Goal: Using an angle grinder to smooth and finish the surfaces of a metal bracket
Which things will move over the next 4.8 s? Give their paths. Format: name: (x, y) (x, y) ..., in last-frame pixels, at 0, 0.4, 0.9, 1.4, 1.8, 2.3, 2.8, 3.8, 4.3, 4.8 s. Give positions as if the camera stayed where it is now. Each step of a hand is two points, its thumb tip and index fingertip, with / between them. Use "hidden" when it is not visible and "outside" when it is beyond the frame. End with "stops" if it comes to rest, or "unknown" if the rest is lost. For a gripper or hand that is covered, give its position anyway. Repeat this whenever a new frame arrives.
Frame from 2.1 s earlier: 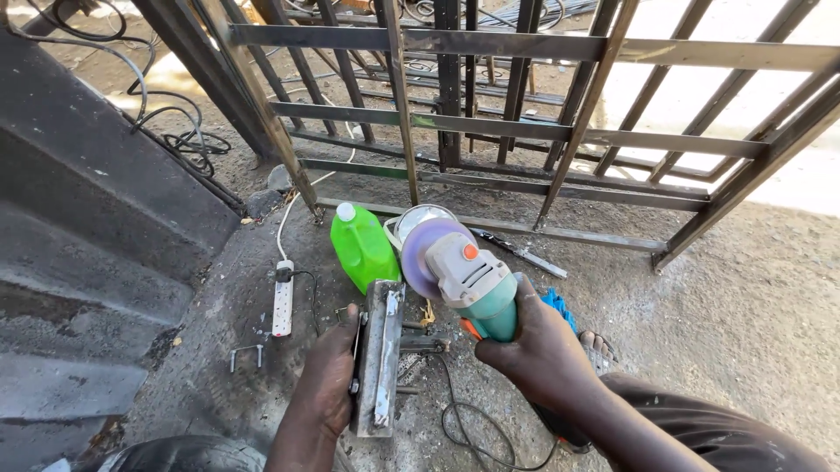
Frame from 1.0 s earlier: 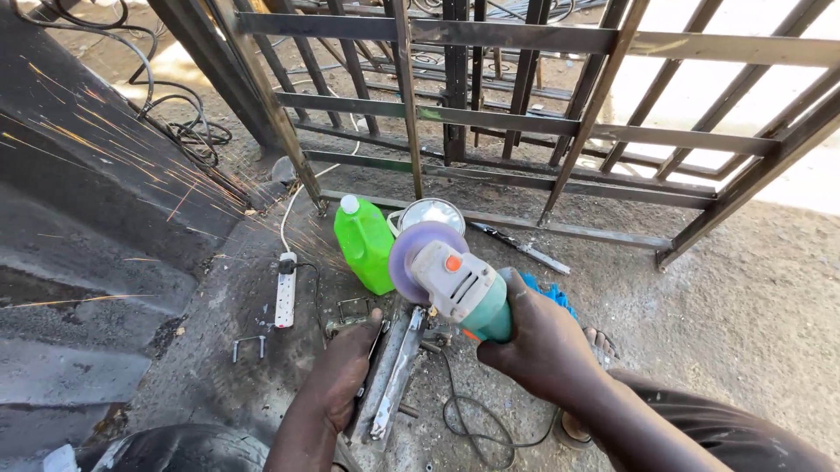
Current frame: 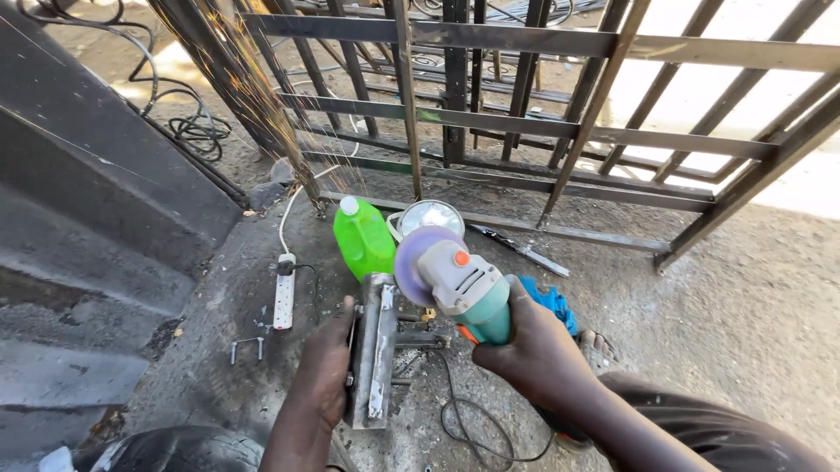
teal angle grinder with purple disc: (470, 294) (473, 291) (447, 332) (440, 338) (435, 374) (428, 377) (451, 346) (426, 382) (417, 383) (414, 363)
welded metal bracket: (374, 350) (374, 341) (362, 337) (352, 336) (307, 315) (288, 317) (268, 313) (298, 304) (301, 311) (314, 309)
left hand: (347, 298)/(382, 327) (348, 294)/(374, 300) (327, 293)/(349, 293) (323, 303)/(345, 300) (263, 290)/(289, 277) (243, 297)/(269, 284) (184, 298)/(247, 272) (225, 301)/(280, 272) (237, 306)/(294, 287) (259, 301)/(315, 281)
right hand: (480, 354)/(490, 312) (478, 348)/(483, 301) (471, 390)/(464, 338) (467, 400)/(457, 349) (472, 436)/(452, 384) (466, 443)/(440, 386) (466, 412)/(455, 370) (450, 433)/(425, 401) (440, 437)/(417, 407) (433, 427)/(411, 394)

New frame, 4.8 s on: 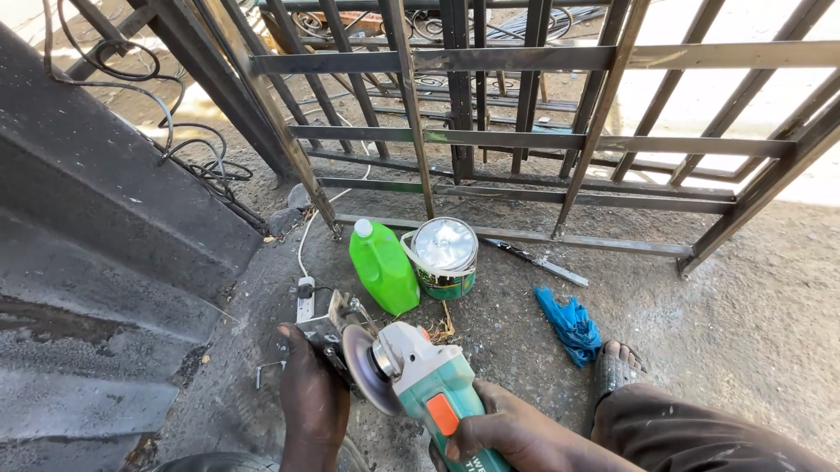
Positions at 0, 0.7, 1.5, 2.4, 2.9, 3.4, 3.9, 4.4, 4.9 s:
teal angle grinder with purple disc: (433, 385) (426, 374) (473, 336) (479, 311) (470, 325) (481, 307) (472, 323) (473, 331) (471, 331)
welded metal bracket: (333, 334) (327, 323) (352, 338) (383, 378) (391, 410) (389, 391) (393, 366) (392, 361) (397, 366)
left hand: (281, 329)/(334, 306) (283, 329)/(336, 313) (306, 319)/(337, 299) (359, 318)/(397, 346) (392, 336)/(420, 359) (382, 328)/(393, 334) (372, 337)/(387, 375) (376, 347)/(381, 349) (381, 346)/(379, 342)
right hand: (455, 450)/(432, 416) (445, 448)/(426, 409) (493, 414)/(462, 359) (496, 383)/(507, 334) (501, 388)/(501, 332) (504, 375)/(518, 329) (498, 393)/(506, 345) (499, 399)/(504, 348) (496, 399)/(496, 345)

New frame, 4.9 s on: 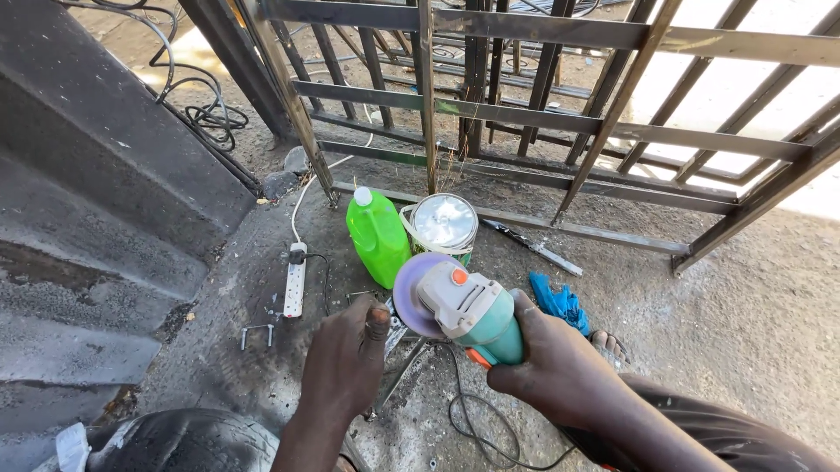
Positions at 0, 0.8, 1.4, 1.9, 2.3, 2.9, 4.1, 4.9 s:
teal angle grinder with purple disc: (471, 308) (510, 278) (481, 301) (455, 329) (454, 329) (444, 339) (443, 348) (441, 346)
welded metal bracket: (392, 338) (329, 314) (348, 315) (320, 313) (323, 299) (327, 298) (334, 296) (311, 297)
left hand: (380, 316)/(375, 313) (275, 287)/(314, 288) (295, 279)/(323, 276) (274, 289)/(302, 287) (301, 279)/(295, 274) (313, 279)/(299, 270) (327, 278)/(307, 272) (279, 285)/(278, 287)
right hand: (493, 377)/(496, 325) (504, 340)/(507, 287) (487, 374)/(484, 309) (475, 398)/(469, 342) (474, 400)/(478, 352) (469, 408)/(479, 363) (475, 416)/(481, 369) (475, 410)/(487, 358)

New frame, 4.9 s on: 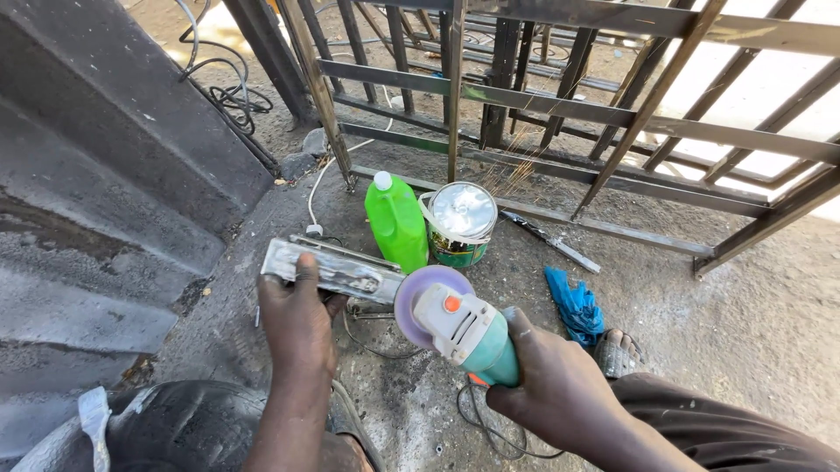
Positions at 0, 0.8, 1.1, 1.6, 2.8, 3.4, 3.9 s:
teal angle grinder with purple disc: (463, 330) (470, 323) (466, 328) (469, 329) (490, 302) (504, 285) (486, 311)
welded metal bracket: (336, 273) (316, 283) (335, 283) (342, 282) (347, 295) (425, 333) (400, 324)
left hand: (306, 259)/(303, 261) (304, 251)/(283, 242) (332, 247)/(305, 235) (337, 250)/(313, 239) (289, 250)/(320, 247) (396, 267)/(393, 278) (366, 261)/(405, 286)
right hand: (495, 395)/(510, 345) (492, 395)/(493, 345) (495, 397)/(507, 346) (499, 396)/(513, 343) (505, 375)/(511, 323) (516, 358)/(542, 323) (511, 380)/(522, 333)

